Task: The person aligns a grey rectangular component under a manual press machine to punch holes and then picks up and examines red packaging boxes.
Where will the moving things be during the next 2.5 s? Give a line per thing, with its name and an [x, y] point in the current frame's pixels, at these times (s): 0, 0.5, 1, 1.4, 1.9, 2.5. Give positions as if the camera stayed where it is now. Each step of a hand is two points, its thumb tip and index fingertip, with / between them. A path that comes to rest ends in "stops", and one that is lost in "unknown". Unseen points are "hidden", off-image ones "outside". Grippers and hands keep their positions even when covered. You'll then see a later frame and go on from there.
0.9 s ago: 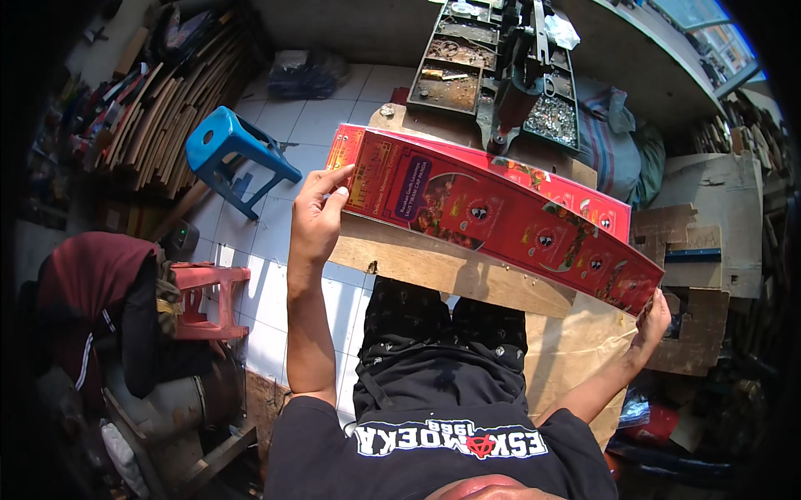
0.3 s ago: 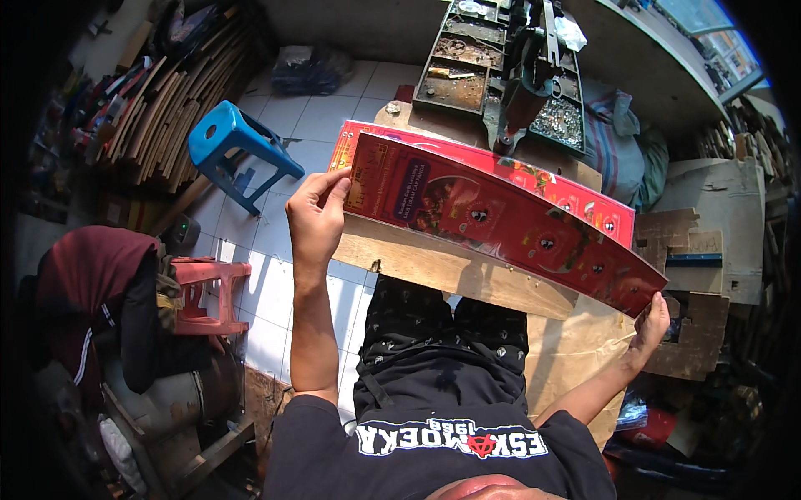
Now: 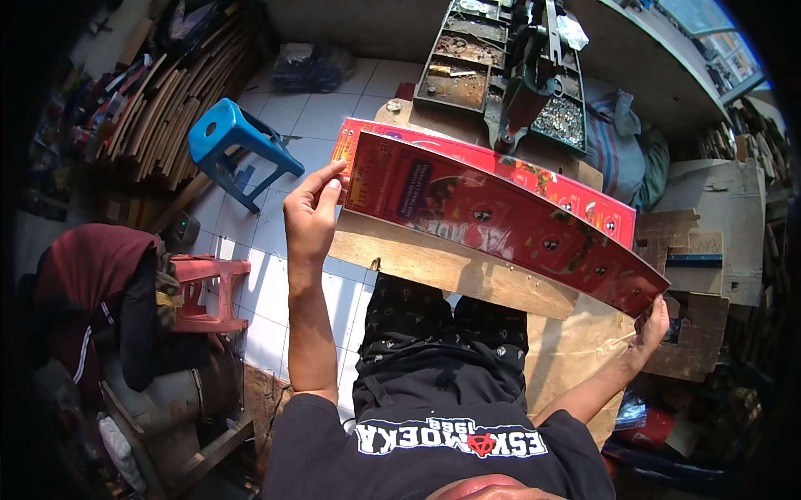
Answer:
long laminated panel with red printed front and grey back: [503, 220] [493, 241] [501, 271] [518, 268] [524, 253] [524, 248]
left hand: [335, 180]/[344, 162] [350, 193]/[338, 165] [441, 198]/[443, 161] [478, 184]/[480, 163] [480, 171]/[471, 150] [480, 170]/[470, 144]
right hand: [662, 294]/[654, 299] [676, 332]/[658, 340] [588, 300]/[572, 313] [563, 316]/[566, 335] [568, 300]/[571, 324] [569, 294]/[572, 319]

